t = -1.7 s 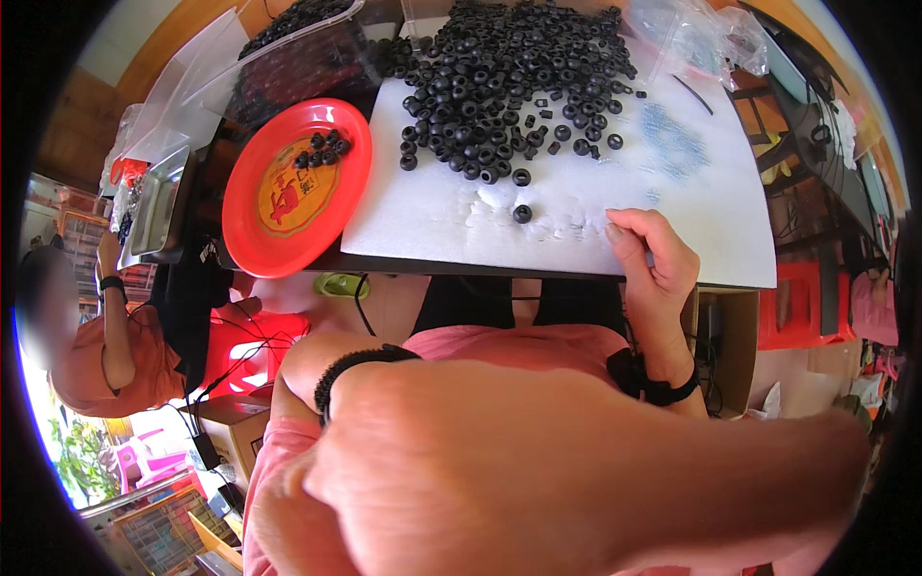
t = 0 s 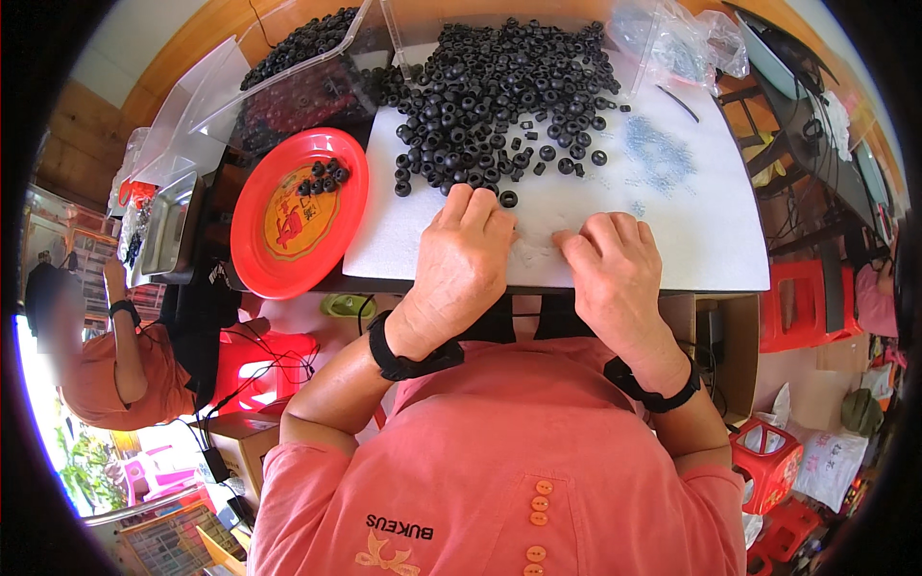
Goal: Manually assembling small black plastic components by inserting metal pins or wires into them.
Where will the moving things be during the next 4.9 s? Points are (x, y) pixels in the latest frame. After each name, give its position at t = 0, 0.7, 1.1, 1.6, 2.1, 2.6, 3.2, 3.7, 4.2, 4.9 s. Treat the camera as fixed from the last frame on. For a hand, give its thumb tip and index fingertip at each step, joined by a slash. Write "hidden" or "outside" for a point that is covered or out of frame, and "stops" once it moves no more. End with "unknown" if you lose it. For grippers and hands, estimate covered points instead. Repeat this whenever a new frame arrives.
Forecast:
left hand: (506, 235)/(513, 221) (495, 241)/(505, 222) (518, 248)/(503, 235) (524, 239)/(503, 231) (503, 252)/(504, 220) (515, 242)/(526, 222) (530, 229)/(549, 216) (518, 231)/(528, 220) (473, 202)/(487, 195) (470, 189)/(486, 178)
right hand: (582, 256)/(572, 245) (540, 268)/(535, 257) (533, 256)/(532, 242) (532, 247)/(528, 233) (528, 267)/(523, 257) (571, 231)/(573, 234) (576, 230)/(580, 226) (547, 230)/(549, 220) (481, 252)/(502, 226) (489, 224)/(510, 218)

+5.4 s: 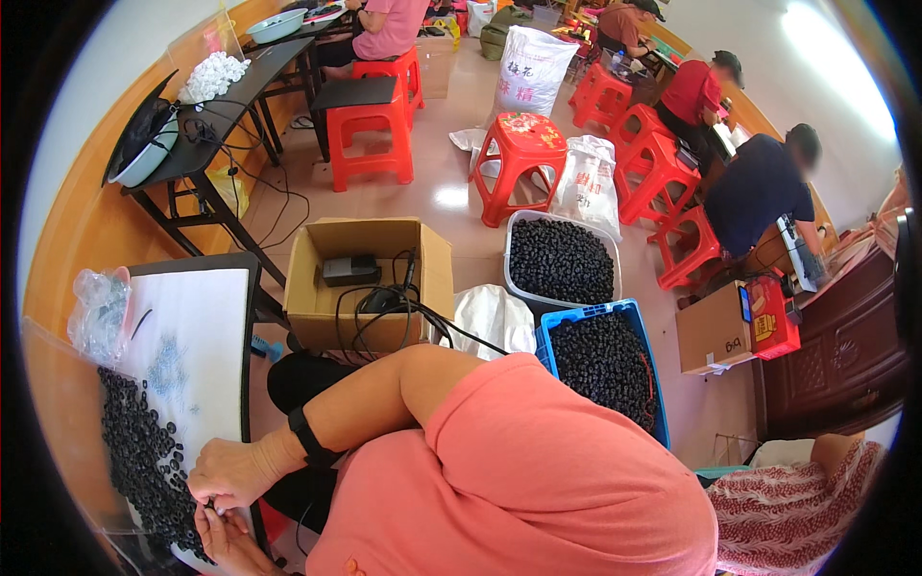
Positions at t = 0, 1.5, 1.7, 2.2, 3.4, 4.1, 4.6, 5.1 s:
left hand: (204, 511)/(197, 496) (199, 449)/(193, 441) (189, 462)/(184, 450) (183, 454)/(180, 443) (190, 457)/(195, 453) (195, 440)/(194, 438) (191, 478)/(198, 474) unknown
right hand: (222, 509)/(215, 498) (205, 458)/(190, 431) (200, 463)/(185, 440) (198, 461)/(183, 444) (201, 459)/(187, 448) (201, 461)/(188, 453) (198, 464)/(181, 454) (222, 467)/(209, 461)

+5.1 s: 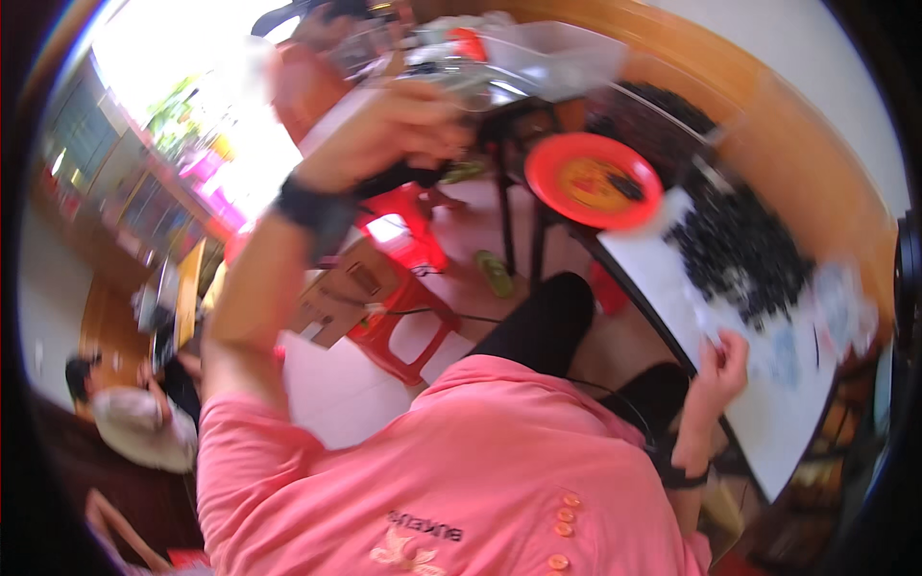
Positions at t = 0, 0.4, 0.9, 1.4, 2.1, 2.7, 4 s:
round black plastic wheel: hidden (448, 127) (691, 290) (684, 283) (682, 280) (684, 283) (687, 307)
left hand: (454, 114)/(465, 125) (447, 115)/(448, 128) (687, 285)/(684, 294) (682, 272)/(682, 284) (678, 269)/(682, 276) (680, 276)/(692, 283) (684, 302)/(694, 303)
right hand: (709, 341)/(720, 334) (701, 342)/(713, 339) (696, 345)/(709, 342) (698, 350)/(709, 341) (738, 318)/(743, 313) (730, 308)/(727, 302) (712, 333)/(718, 334)

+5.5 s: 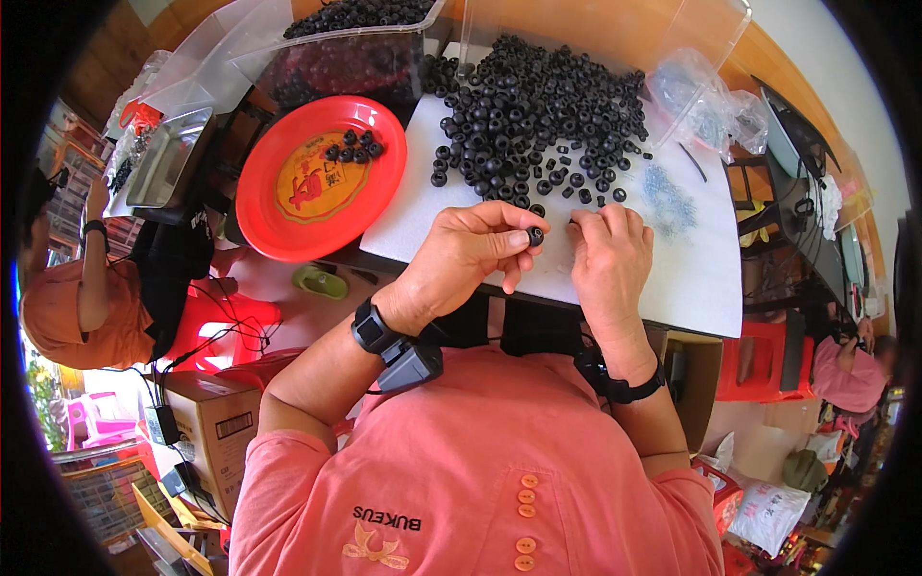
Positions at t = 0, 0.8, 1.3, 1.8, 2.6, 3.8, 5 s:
round black plastic wheel: (534, 236) (537, 239) (535, 241) (538, 238) (532, 236) (531, 239) (468, 207)
small black plastic insert: (572, 220) (573, 223) (574, 224) (568, 230) (542, 228) hidden hidden
left hand: (524, 232)/(543, 226) (531, 242)/(543, 232) (528, 240)/(539, 230) (527, 236)/(539, 227) (528, 235)/(534, 228) (514, 234)/(523, 227) (465, 219)/(465, 212)
right hand: (580, 229)/(580, 219) (580, 231)/(581, 223) (577, 231)/(580, 223) (574, 235)/(579, 229) (546, 233)/(552, 226) (530, 262)/(546, 244) (563, 265)/(572, 235)

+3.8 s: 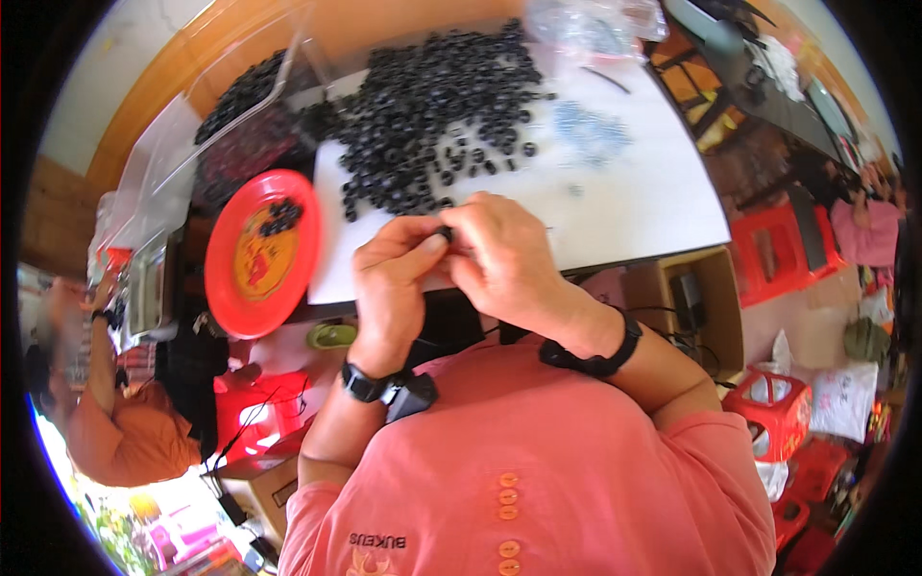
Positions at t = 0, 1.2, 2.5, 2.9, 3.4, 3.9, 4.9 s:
round black plastic wheel: (444, 233) (373, 231) (294, 250) stops
left hand: (432, 235)/(440, 224) (377, 242)/(378, 235) (465, 158)/(410, 107) (499, 167)/(452, 97) (461, 239)/(391, 159) (460, 240)/(406, 149) (428, 150)/(393, 106)
right hand: (456, 254)/(458, 232) (490, 244)/(483, 212) (521, 246)/(520, 236) (521, 245)/(523, 236) (521, 245)/(522, 237) (519, 251)/(523, 244) (522, 251)/(525, 245)

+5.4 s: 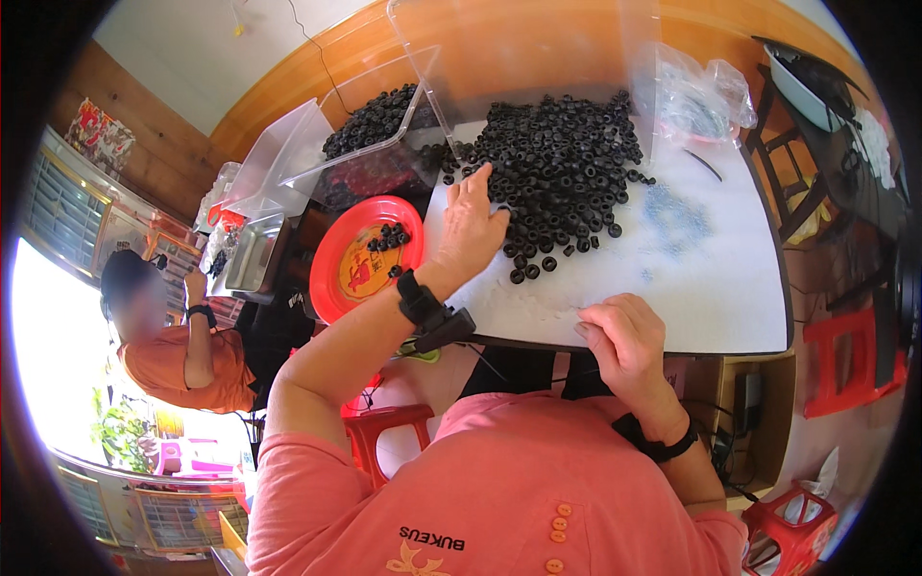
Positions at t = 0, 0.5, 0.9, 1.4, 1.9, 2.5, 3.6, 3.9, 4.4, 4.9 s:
left hand: (493, 212)/(472, 166) (445, 181)/(415, 146) (440, 176)/(420, 135) (471, 170)/(446, 125) (470, 164)/(456, 132) (468, 166)/(451, 140) (469, 162)/(467, 144) (469, 161)/(466, 140) (471, 159)/(464, 135) (474, 163)/(465, 146)

